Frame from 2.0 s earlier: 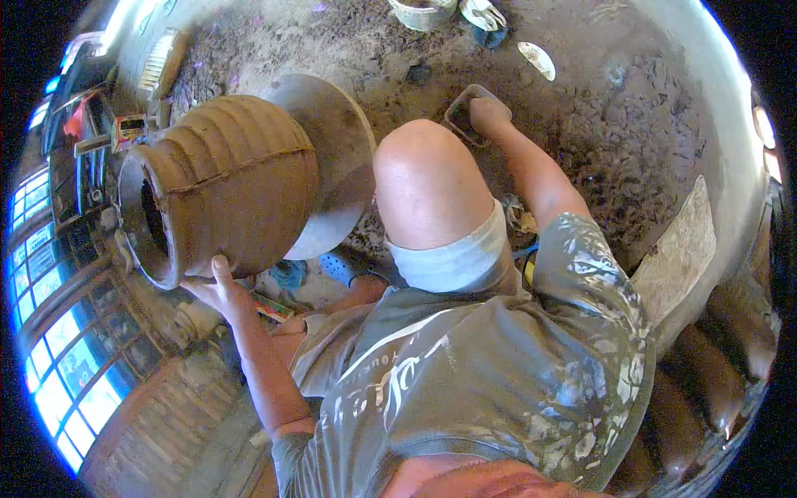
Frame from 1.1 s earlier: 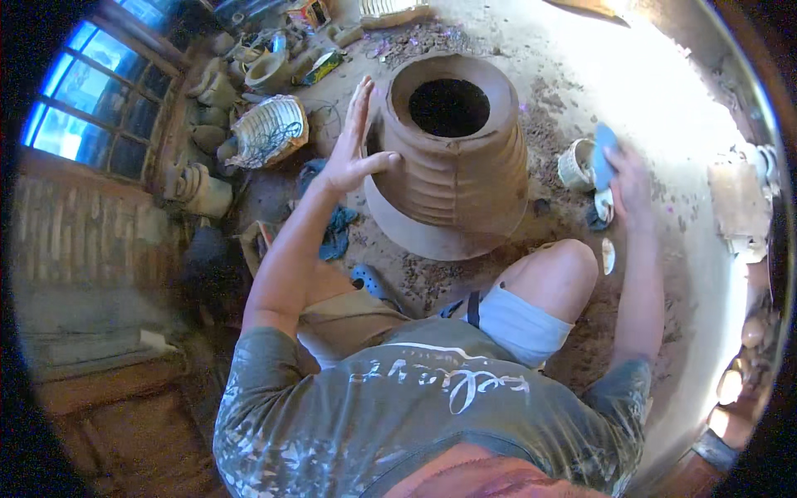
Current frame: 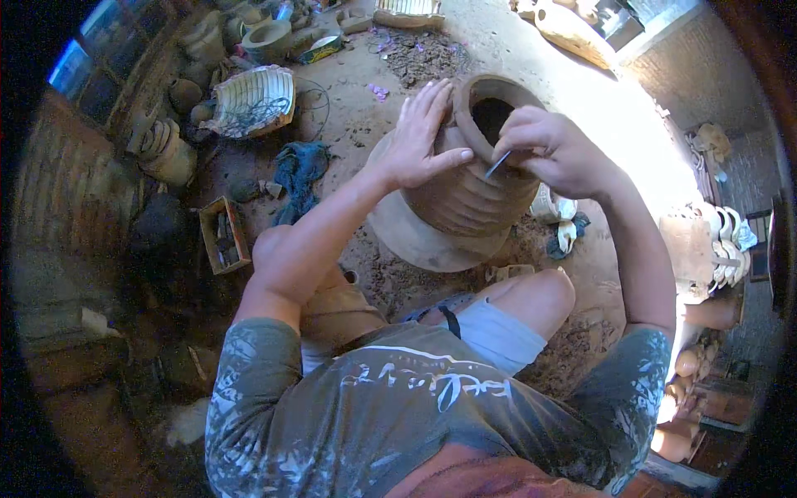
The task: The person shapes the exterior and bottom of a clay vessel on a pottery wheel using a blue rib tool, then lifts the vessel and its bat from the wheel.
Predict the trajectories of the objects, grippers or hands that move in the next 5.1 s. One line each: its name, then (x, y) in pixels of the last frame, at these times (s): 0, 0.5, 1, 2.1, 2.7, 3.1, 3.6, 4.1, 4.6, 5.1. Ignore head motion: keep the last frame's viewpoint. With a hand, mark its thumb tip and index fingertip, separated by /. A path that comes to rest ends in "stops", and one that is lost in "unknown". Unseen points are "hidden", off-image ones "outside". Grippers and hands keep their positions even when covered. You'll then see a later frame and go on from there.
ribbed brown clay vessel: (476, 162) (483, 166) (497, 168) (483, 170) (480, 174) (483, 167) (482, 166) (489, 161) (485, 168) (480, 165)
angular blue rib tool: (499, 162) (491, 121) (481, 86) (507, 187) (487, 180) (474, 175) (457, 169) (492, 76) (474, 108) (475, 117)
left hand: (472, 161)/(445, 83) (479, 173)/(455, 94) (494, 199)/(454, 112) (467, 181)/(453, 98) (461, 192)/(451, 105) (469, 183)/(430, 104) (463, 190)/(444, 104) (495, 214)/(442, 132) (484, 195)/(441, 110) (455, 173)/(447, 93)
right hand: (520, 159)/(501, 156) (474, 105)/(460, 97) (496, 89)/(480, 79) (528, 182)/(504, 178) (475, 147)/(456, 141) (530, 128)/(512, 105) (480, 158)/(460, 155) (492, 79)/(490, 73) (472, 102)/(463, 87) (474, 112)/(462, 98)

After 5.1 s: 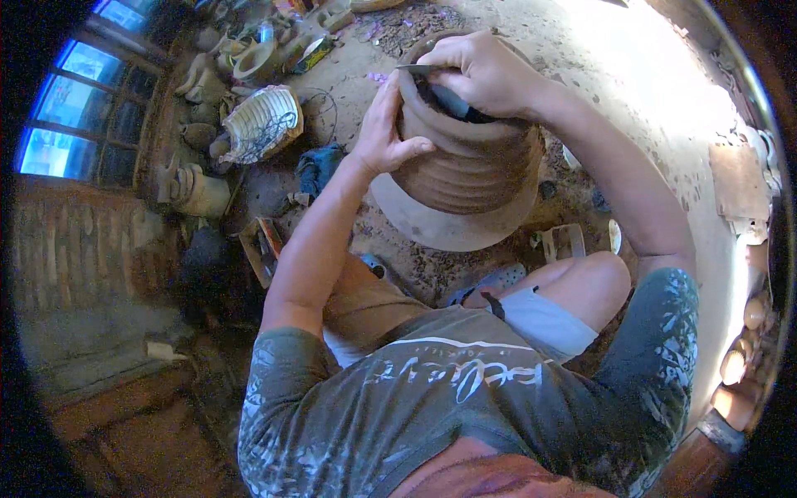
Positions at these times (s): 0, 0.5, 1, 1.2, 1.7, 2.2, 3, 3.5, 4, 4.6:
ribbed brown clay vessel: (468, 131) (463, 129) (475, 131) (475, 133) (471, 133) (469, 137) (470, 135) (460, 137) (453, 150) (453, 150)
angular blue rib tool: (436, 83) (447, 92) (434, 78) (437, 91) (448, 106) (430, 51) (439, 95) (438, 115) (384, 91) (534, 9)
left hand: (436, 149)/(408, 67) (417, 116)/(388, 42) (489, 172)/(406, 90) (466, 166)/(415, 86) (425, 126)/(395, 46) (348, 77)/(338, 52) (457, 159)/(408, 79) (421, 116)/(400, 44) (389, 79)/(370, 43) (440, 125)/(434, 103)
right hand: (432, 79)/(416, 69) (451, 97)/(431, 91) (435, 77)/(418, 65) (446, 96)/(425, 86) (464, 114)/(444, 108) (431, 54)/(412, 40) (434, 92)/(420, 78) (451, 118)/(431, 112) (388, 87)/(353, 90) (540, 15)/(524, 9)

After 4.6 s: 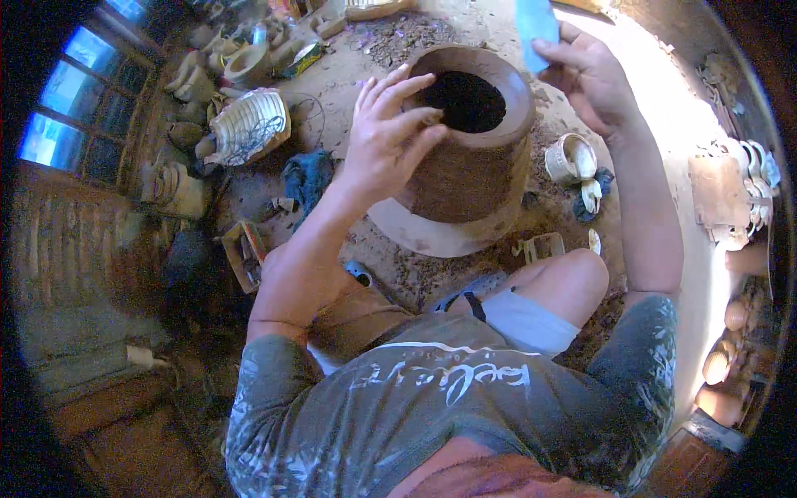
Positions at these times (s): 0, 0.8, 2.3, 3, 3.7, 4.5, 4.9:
ribbed brown clay vessel: (466, 134) (468, 142) (463, 149) (441, 150) (428, 140) (424, 127) (456, 138)
round pottery wheel bat: (445, 220) (440, 218) (442, 220) (436, 233) (444, 218) (436, 212) (467, 216)
angular blue rib tool: (537, 31) (422, 53) (430, 119) (481, 146) hidden hidden hidden
left hand: (440, 135)/(435, 113) (471, 165)/(399, 100) (435, 166)/(418, 74) (385, 84)/(371, 37) (412, 85)/(418, 50) (421, 63)/(447, 34) (442, 147)/(450, 99)
right hand: (542, 37)/(527, 30) (429, 62)/(418, 48) (454, 128)/(438, 122) (511, 144)/(487, 135) (552, 294)/(545, 293) (513, 315)/(509, 315) (529, 311)/(526, 311)

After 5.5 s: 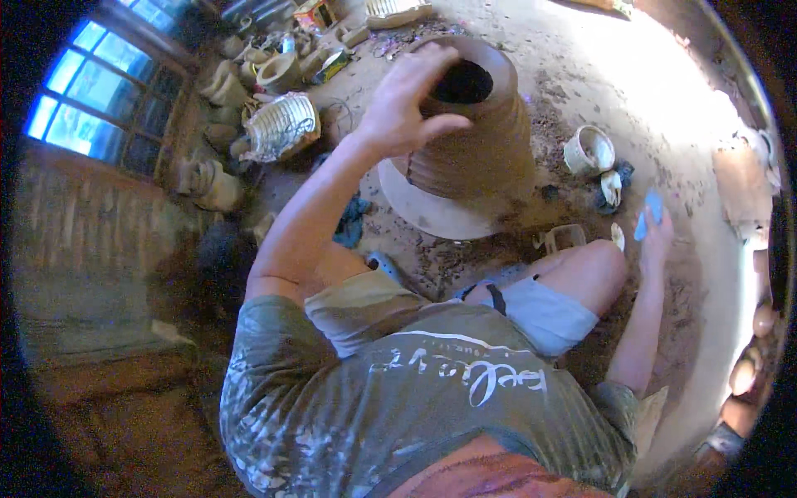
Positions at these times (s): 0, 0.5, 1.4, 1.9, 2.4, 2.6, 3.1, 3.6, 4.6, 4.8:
curved blue rib tool: (649, 214) (489, 132) (550, 193) (556, 218) (585, 208) (563, 189) (496, 141) (493, 131) (497, 114) (541, 116)
left hand: (461, 124)/(442, 57) (465, 146)/(397, 73) (462, 151)/(395, 92) (475, 286)/(500, 246) (411, 210)/(396, 165) (408, 227)/(403, 193) (422, 131)/(388, 65) (443, 146)/(412, 74) (446, 156)/(403, 82) (444, 152)/(403, 81)
right hand: (642, 209)/(644, 204) (516, 141)/(492, 124) (557, 179)/(548, 175) (561, 213)/(562, 197) (589, 206)/(592, 192) (573, 183)/(565, 179) (509, 140)/(504, 142) (504, 127)/(502, 132) (512, 118)/(505, 114) (550, 119)/(541, 114)

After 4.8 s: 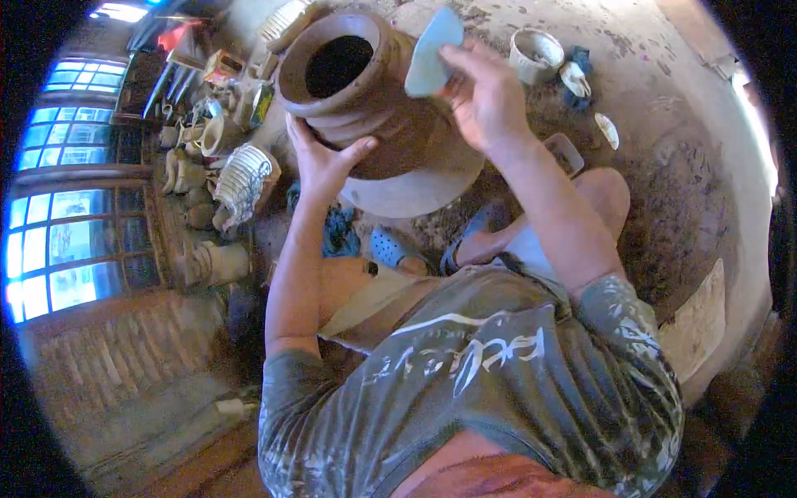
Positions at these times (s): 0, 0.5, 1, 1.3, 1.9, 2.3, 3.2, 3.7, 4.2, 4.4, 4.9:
ribbed brown clay vessel: (357, 96) (362, 94) (366, 98) (362, 96) (362, 90) (376, 89) (375, 97) (372, 98) (361, 102) stops
round pottery wheel bat: (411, 177) (411, 177) (411, 177) (411, 177) (391, 185) (389, 184) (392, 183) (403, 179) stops
curved blue rib tool: (433, 54) (382, 81) (459, 26) (424, 38) (356, 142) (372, 129) (413, 100) (450, 138) (380, 103) (383, 98) (436, 103)
left hand: (372, 139)/(297, 99) (373, 139)/(300, 100) (373, 139)/(303, 98) (375, 128)/(310, 93) (378, 127)/(307, 87) (367, 124)/(299, 78) (379, 109)/(305, 73) (339, 119)/(299, 97) (358, 139)/(306, 93) (366, 139)/(304, 100) (365, 136)/(304, 104)
right hand: (444, 51)/(433, 51) (388, 72)/(384, 77) outside (425, 35)/(415, 23) (366, 151)/(359, 140) (353, 128)/(329, 127) (435, 87)/(401, 102) (481, 134)/(452, 126) (410, 115)/(382, 104) (411, 104)/(385, 100) (445, 107)/(435, 104)

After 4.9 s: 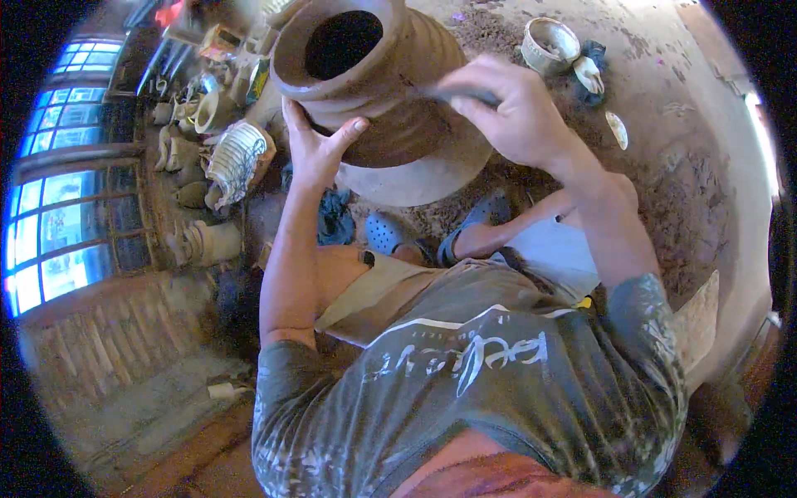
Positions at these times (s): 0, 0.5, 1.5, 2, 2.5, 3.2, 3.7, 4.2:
ribbed brown clay vessel: (367, 81) (364, 77) (373, 86) (374, 91) (378, 96) (381, 97) stops
curved blue rib tool: (448, 92) (398, 68) (490, 40) (394, 89) (407, 102) (416, 114) (425, 121) (482, 125)
right hand: (458, 97)/(447, 92) (399, 65)/(406, 70) (495, 25)/(481, 17) (431, 88)/(396, 78) (439, 109)/(406, 94) (441, 125)/(417, 110) (449, 127)/(423, 113) (492, 134)/(477, 115)

